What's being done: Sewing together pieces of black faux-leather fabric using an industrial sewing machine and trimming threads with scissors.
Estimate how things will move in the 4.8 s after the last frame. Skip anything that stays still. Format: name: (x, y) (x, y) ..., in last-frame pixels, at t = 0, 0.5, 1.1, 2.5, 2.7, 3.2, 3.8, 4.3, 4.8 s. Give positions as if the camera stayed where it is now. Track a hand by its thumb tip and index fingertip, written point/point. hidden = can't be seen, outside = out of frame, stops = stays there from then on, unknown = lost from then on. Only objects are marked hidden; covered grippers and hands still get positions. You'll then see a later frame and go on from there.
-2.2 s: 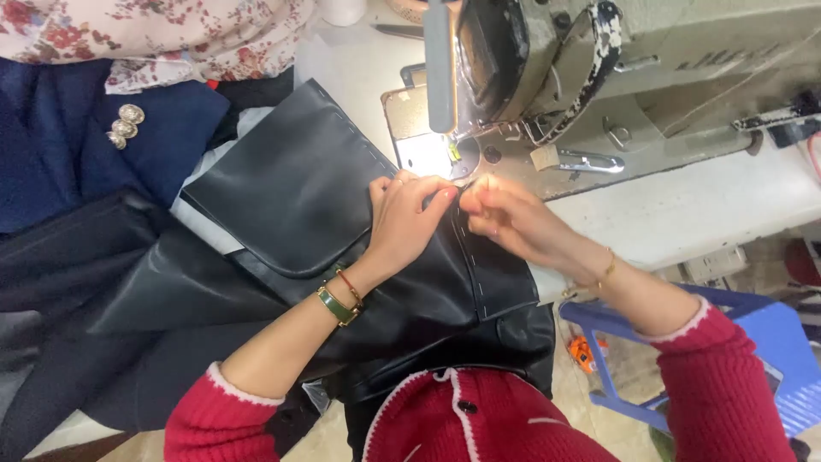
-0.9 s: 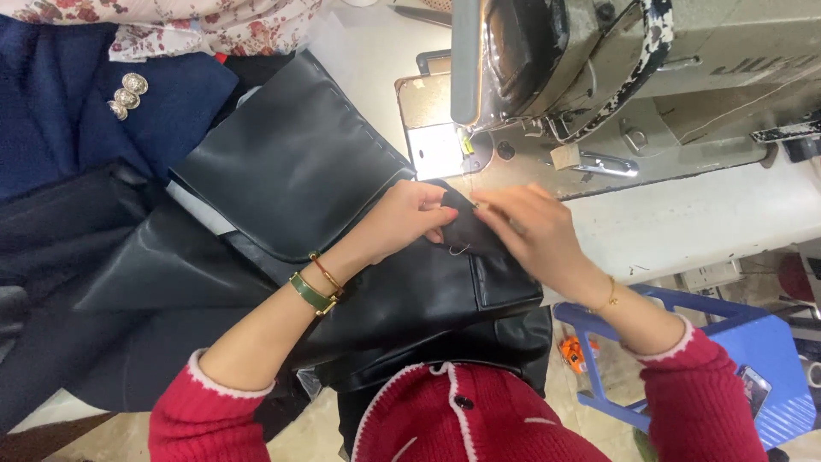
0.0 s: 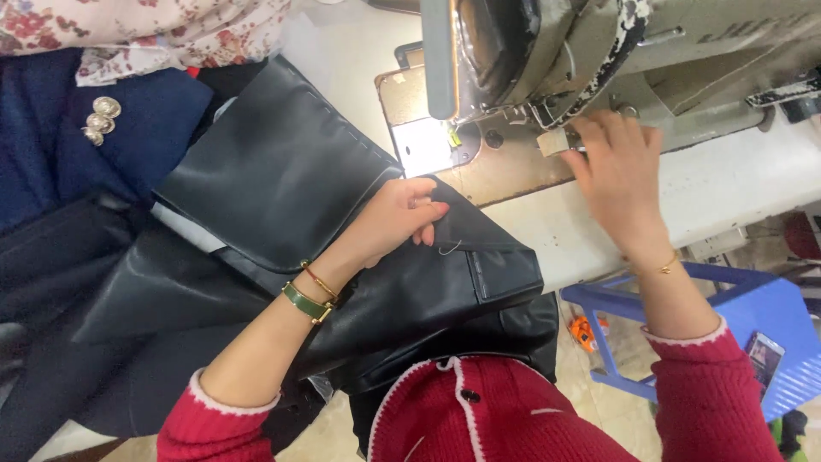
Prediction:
metal thread snips: (590, 139) (481, 226) (482, 202) (550, 189) stops
left hand: (439, 209)/(447, 203) (444, 204)/(452, 198) (457, 202)/(461, 205) (446, 190)/(460, 205) (442, 193)/(452, 210) (452, 189)/(459, 216) (429, 169)/(431, 200) (440, 184)/(446, 210) (437, 180)/(450, 203)
right hand: (556, 149)/(575, 121) (497, 215)/(493, 218) (487, 200)/(498, 215) (453, 203)/(450, 188) (465, 194)/(469, 196) (450, 200)/(451, 195) (464, 183)/(465, 205) (446, 196)/(448, 186) (449, 172)/(453, 185)

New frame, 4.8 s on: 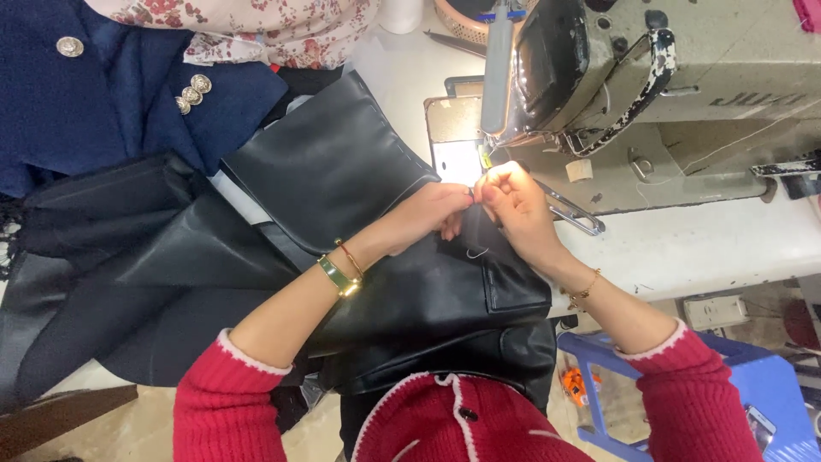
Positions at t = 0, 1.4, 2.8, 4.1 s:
left hand: (469, 193)/(477, 216) (468, 196)/(470, 191) (475, 199)/(473, 192) (473, 195)/(431, 195)
right hand: (485, 183)/(486, 195) (479, 202)/(484, 204) (517, 245)/(515, 242) (472, 347)/(476, 341)

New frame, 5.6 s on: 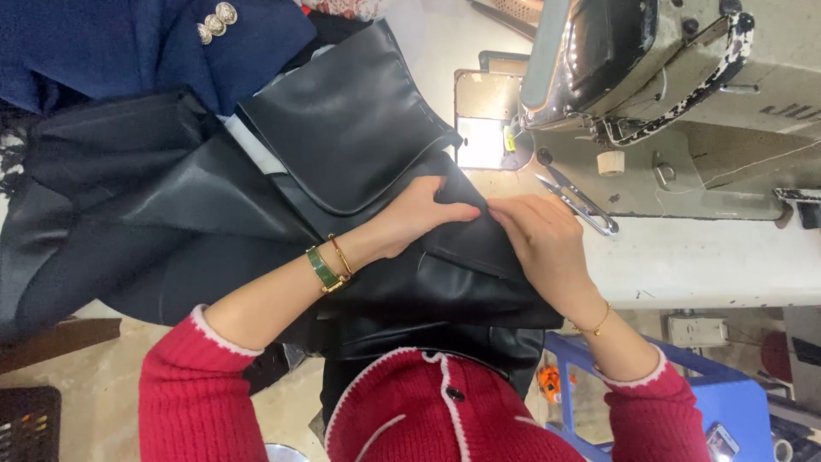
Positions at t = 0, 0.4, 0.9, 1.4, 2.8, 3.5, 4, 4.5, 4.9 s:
left hand: (481, 208)/(476, 196) (477, 212)/(468, 206) (467, 212)/(461, 211) (468, 216)/(456, 217) (440, 193)/(441, 208) (499, 233)/(492, 170) (500, 195)/(492, 193) (493, 199)/(491, 200) (494, 203)/(491, 202)
right hand: (494, 211)/(486, 204) (490, 220)/(488, 214) (531, 214)/(523, 209) (496, 216)/(495, 214) (580, 215)/(582, 214) (520, 226)/(510, 226) (533, 205)/(581, 173) (509, 197)/(508, 200) (509, 204)/(501, 202)

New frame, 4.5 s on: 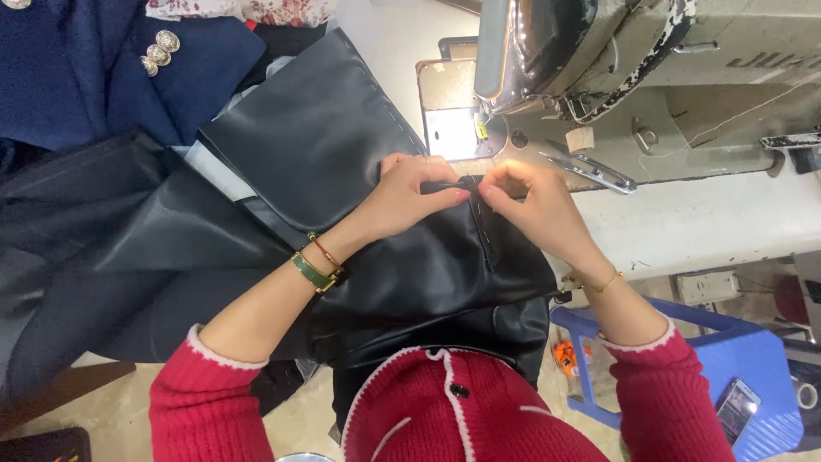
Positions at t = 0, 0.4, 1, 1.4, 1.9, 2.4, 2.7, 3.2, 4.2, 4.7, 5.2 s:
left hand: (465, 192)/(465, 192) (467, 196)/(465, 194) (463, 190)/(460, 190) (469, 193)/(462, 193) (466, 186)/(452, 197) (437, 144)/(428, 159) (449, 156)/(440, 161) (501, 240)/(476, 203) (453, 214)/(452, 197) stops
right hand: (481, 187)/(482, 190) (482, 194)/(474, 194) (552, 206)/(547, 206) (480, 211)/(485, 208) (496, 184)/(493, 193) (458, 349)/(456, 347) (501, 181)/(504, 141) (474, 242)/(464, 186) (482, 224)/(486, 198) (483, 224)/(489, 200) (489, 230)/(481, 220)

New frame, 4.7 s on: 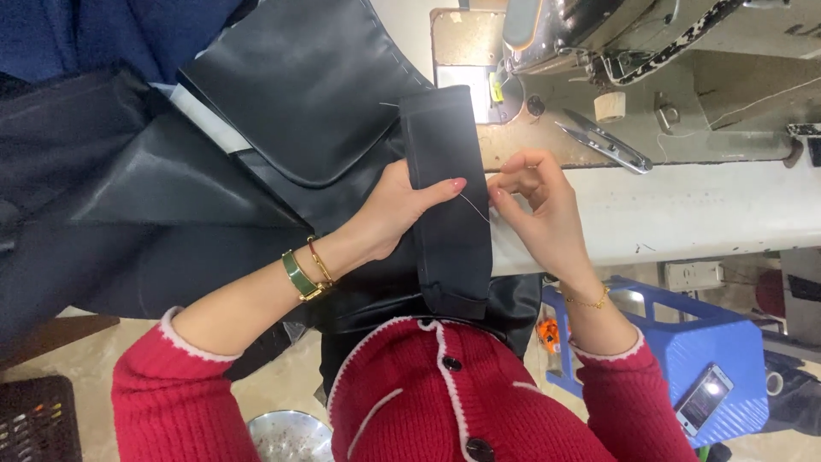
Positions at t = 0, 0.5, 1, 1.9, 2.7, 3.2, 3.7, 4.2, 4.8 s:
left hand: (462, 180)/(463, 165) (464, 178)/(465, 167) (469, 186)/(470, 165) (468, 157)/(465, 146) (474, 132)/(456, 112) (419, 75)/(466, 104) (452, 243)/(459, 223) (451, 226)/(471, 191) (451, 221)/(468, 196)
right hand: (492, 194)/(502, 168) (500, 201)/(493, 190) (493, 199)/(489, 198) (490, 193)/(492, 192) (483, 194)/(481, 202) (439, 336)/(425, 301) (556, 284)/(570, 229) (483, 250)/(488, 241) (557, 172)/(558, 165)

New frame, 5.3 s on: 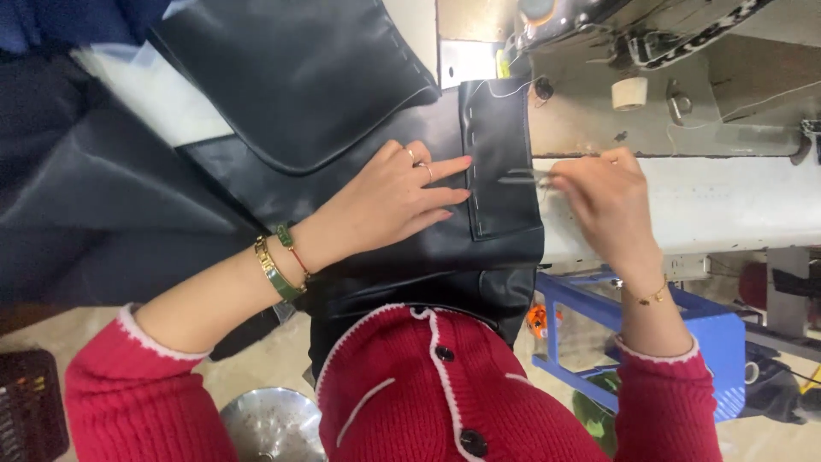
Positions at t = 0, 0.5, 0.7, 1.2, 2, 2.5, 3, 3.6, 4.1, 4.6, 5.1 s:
metal thread snips: (539, 178) (506, 186) (518, 189) (507, 188) (593, 159) stops
left hand: (448, 210)/(461, 195) (447, 211)/(459, 199) (446, 213)/(458, 198) (445, 211)/(456, 197) (444, 210)/(456, 190) (444, 210)/(454, 188) (443, 210)/(454, 190) (452, 199)/(469, 178) (475, 185)/(442, 169) (466, 175)/(443, 170) (481, 153)/(471, 131)
right hand: (549, 177)/(549, 178) (516, 184)/(529, 185) (527, 178)/(531, 180) (507, 195)/(520, 184) (521, 172)/(529, 157) (530, 238)/(531, 242) (475, 191)/(479, 193) (493, 241)/(489, 198) (497, 227)/(498, 228) (493, 184)/(491, 194) (487, 180)/(493, 186)

